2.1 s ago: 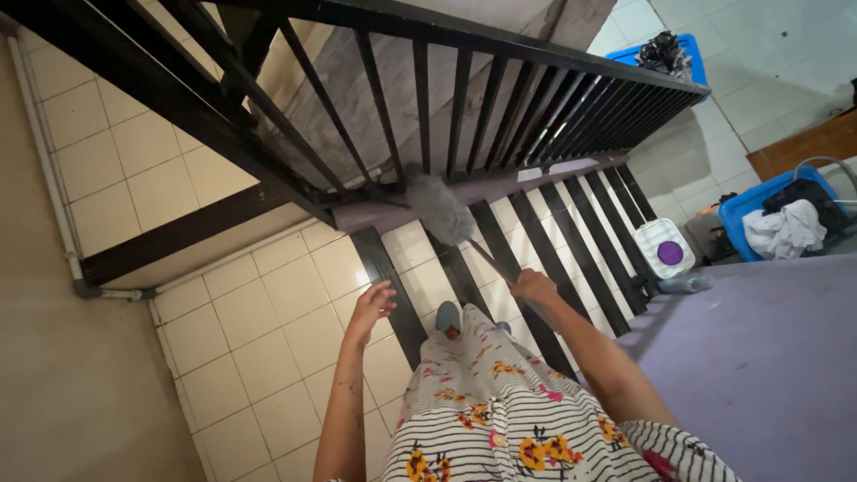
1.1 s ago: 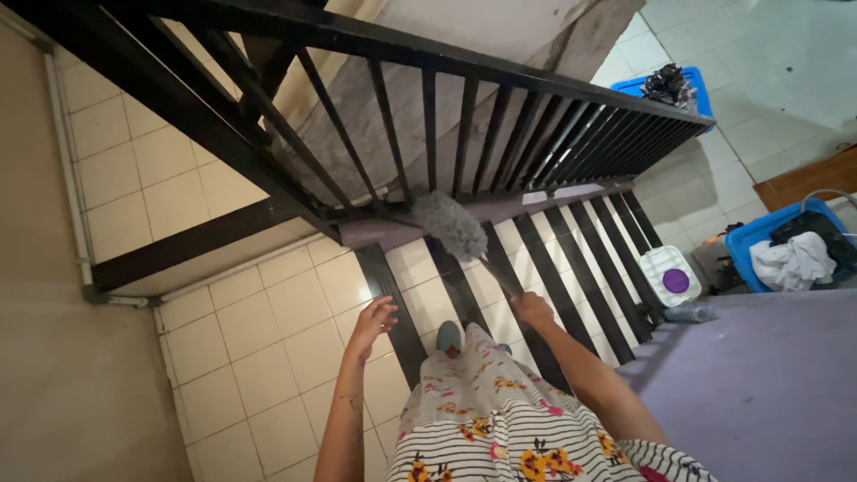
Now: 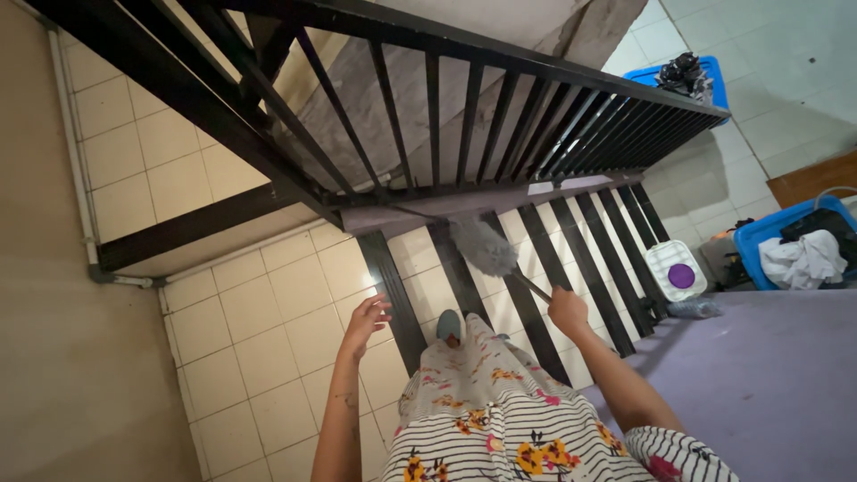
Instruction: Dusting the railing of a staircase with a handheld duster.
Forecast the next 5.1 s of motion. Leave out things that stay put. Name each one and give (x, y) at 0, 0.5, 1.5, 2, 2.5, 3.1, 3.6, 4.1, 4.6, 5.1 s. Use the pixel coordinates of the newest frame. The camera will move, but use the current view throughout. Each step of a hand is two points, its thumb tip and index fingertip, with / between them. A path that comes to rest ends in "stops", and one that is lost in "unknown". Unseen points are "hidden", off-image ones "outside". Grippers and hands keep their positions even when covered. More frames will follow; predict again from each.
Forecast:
gray fluffy duster with long handle: (490, 252) (449, 220) (476, 162) (499, 117) (507, 121) outside (224, 21) (497, 101) (590, 117) (550, 111)
left hand: (381, 301)/(386, 292) (374, 306)/(380, 298) (401, 275)/(405, 267) (412, 257)/(418, 248) (391, 257)/(395, 249) (357, 232)/(372, 234) (378, 247)/(385, 239) (394, 245)/(401, 241) (398, 242)/(406, 237) (401, 245)/(410, 239)
right hand: (554, 300)/(556, 297) (503, 278)/(512, 278) (627, 281)/(633, 276) (698, 293)/(700, 282) (745, 298)/(743, 287) (622, 207)/(617, 197) (487, 208)/(484, 203) (591, 280)/(587, 279) (627, 272)/(623, 275) (616, 286)/(618, 286)

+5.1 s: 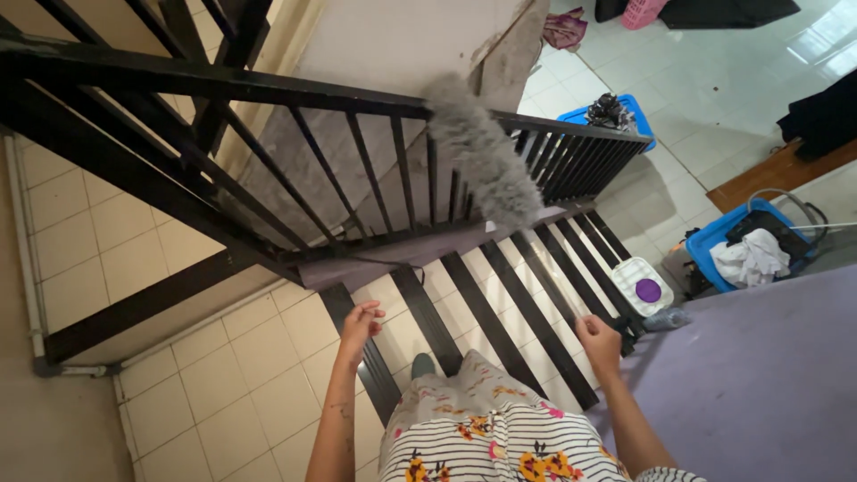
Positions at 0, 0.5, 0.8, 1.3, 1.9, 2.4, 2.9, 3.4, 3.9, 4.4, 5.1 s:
gray fluffy duster with long handle: (490, 166) (321, 117) (347, 123) (486, 163) (510, 179) (399, 174) (331, 155) (410, 145) (537, 151) (548, 143) (443, 138)
left hand: (372, 306)/(379, 299) (386, 283)/(394, 275) (391, 283)/(399, 276) (390, 284)/(397, 278) (382, 285)/(389, 279) (406, 265)/(415, 261) (401, 258)/(411, 253) (401, 260)/(408, 256) (430, 261)/(438, 260) (422, 273)/(429, 269) (438, 267)/(445, 264)
right hand: (579, 315)/(581, 315) (511, 261)/(518, 258) (520, 269)/(524, 272) (575, 303)/(579, 308) (579, 315)/(583, 320) (543, 325)/(548, 326) (520, 297)/(528, 298) (560, 293)/(565, 294) (609, 292)/(614, 302) (609, 272)/(611, 283) (577, 291)/(583, 295)

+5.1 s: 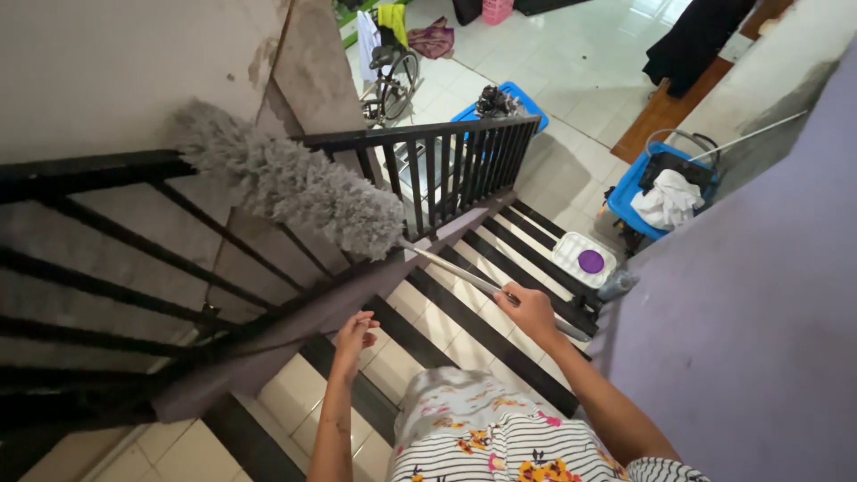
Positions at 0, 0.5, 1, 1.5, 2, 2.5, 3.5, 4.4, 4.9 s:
gray fluffy duster with long handle: (316, 195) (433, 183) (444, 176) (378, 204) (325, 202) (417, 181) (450, 245) (363, 281) (383, 308)
left hand: (366, 316)/(372, 310) (355, 324)/(362, 316) (351, 320)/(359, 313) (362, 319)/(370, 313) (360, 325)/(367, 318) (351, 334)/(358, 326) (339, 351)/(345, 342) (340, 397)/(346, 387) (343, 437)/(348, 424)
right hand: (495, 293)/(502, 295) (533, 294)/(539, 300) (519, 279)/(526, 287) (530, 310)/(537, 309) (501, 311)/(507, 310) (530, 291)/(538, 293) (529, 303)/(537, 308) (472, 314)/(479, 308) (469, 335)/(473, 338)

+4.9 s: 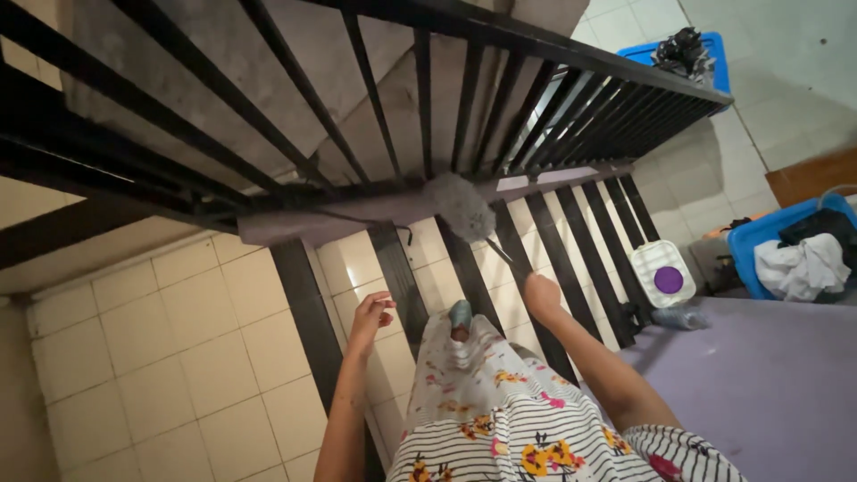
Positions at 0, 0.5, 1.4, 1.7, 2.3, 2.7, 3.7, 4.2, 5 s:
gray fluffy duster with long handle: (466, 213) (460, 216) (462, 242) (437, 211) (443, 198) (442, 201) stops
right hand: (530, 281)/(532, 286) (505, 279)/(505, 288) (546, 319)/(548, 318) (523, 279)/(527, 281) (524, 256)/(528, 258) (507, 268)/(513, 271) (516, 273)/(523, 273) (514, 259)/(514, 268) (503, 259)/(505, 268)

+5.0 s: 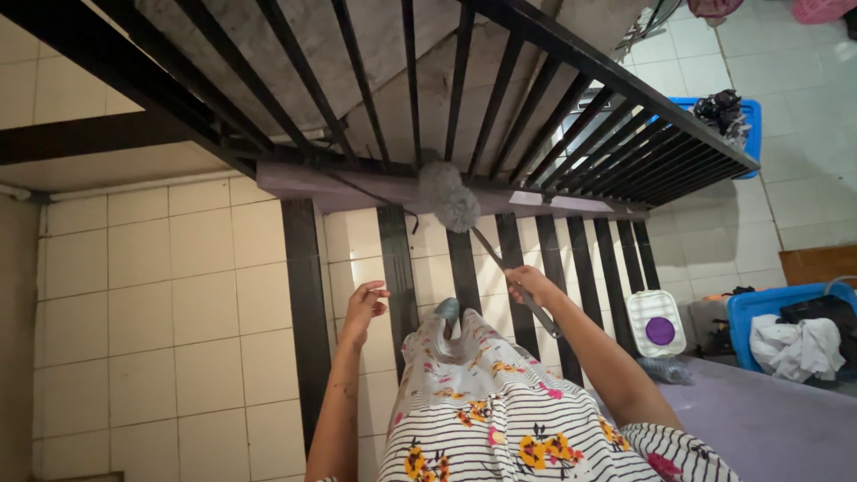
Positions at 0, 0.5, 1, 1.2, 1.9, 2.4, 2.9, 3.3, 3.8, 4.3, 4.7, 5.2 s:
gray fluffy duster with long handle: (453, 202) (455, 206) (476, 248) (463, 224) (436, 198) (417, 192) (404, 181) (398, 178) (408, 177) (404, 177) (404, 176) (406, 170)
left hand: (376, 287)/(384, 281) (379, 288)/(385, 282) (380, 285)/(386, 279) (379, 287)/(385, 280) (378, 292)/(385, 284) (424, 282)/(431, 273) (449, 286)/(464, 291) (447, 276)/(453, 280) (445, 278)/(457, 281) (445, 286)/(459, 288) (447, 281)/(452, 287) (431, 280)/(443, 289)
right hand: (505, 272)/(506, 281) (519, 289)/(520, 295) (549, 310)/(553, 318) (544, 307)/(547, 305) (533, 284)/(534, 275) (475, 266)/(467, 272) (441, 249)/(433, 255) (420, 256)/(425, 259) (427, 253)/(429, 253) (435, 252)/(431, 255) (425, 253)/(428, 254) (436, 254)/(439, 255)

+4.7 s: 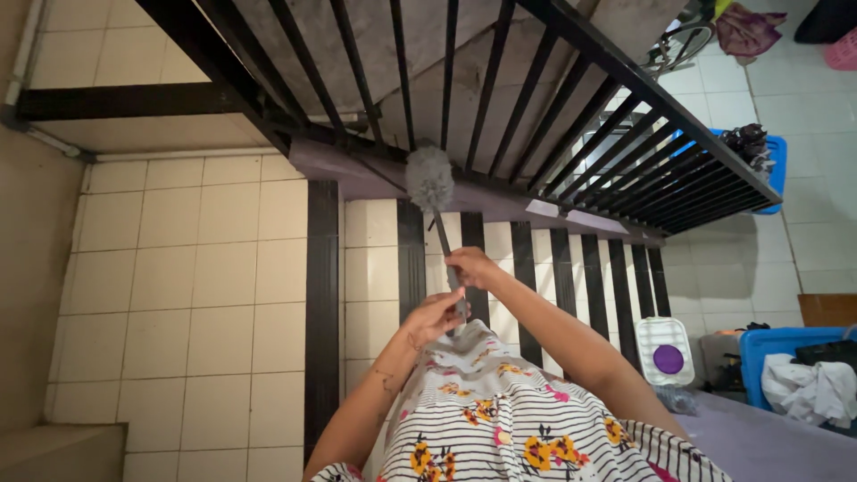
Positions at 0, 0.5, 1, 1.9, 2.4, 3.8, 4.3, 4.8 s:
gray fluffy duster with long handle: (430, 182) (432, 177) (441, 183) (445, 189) (445, 186) (449, 195) stops
left hand: (461, 288)/(464, 294) (446, 284)/(456, 295) (413, 270)/(425, 278) (408, 273)/(420, 277) (406, 273)/(418, 276) stops
right hand: (442, 259)/(444, 260) (452, 261)/(454, 263) (464, 264)/(462, 271) (481, 282)/(483, 284) (479, 264)/(477, 271) (478, 281)/(482, 283) (480, 254)/(464, 258) (479, 280)/(489, 287)

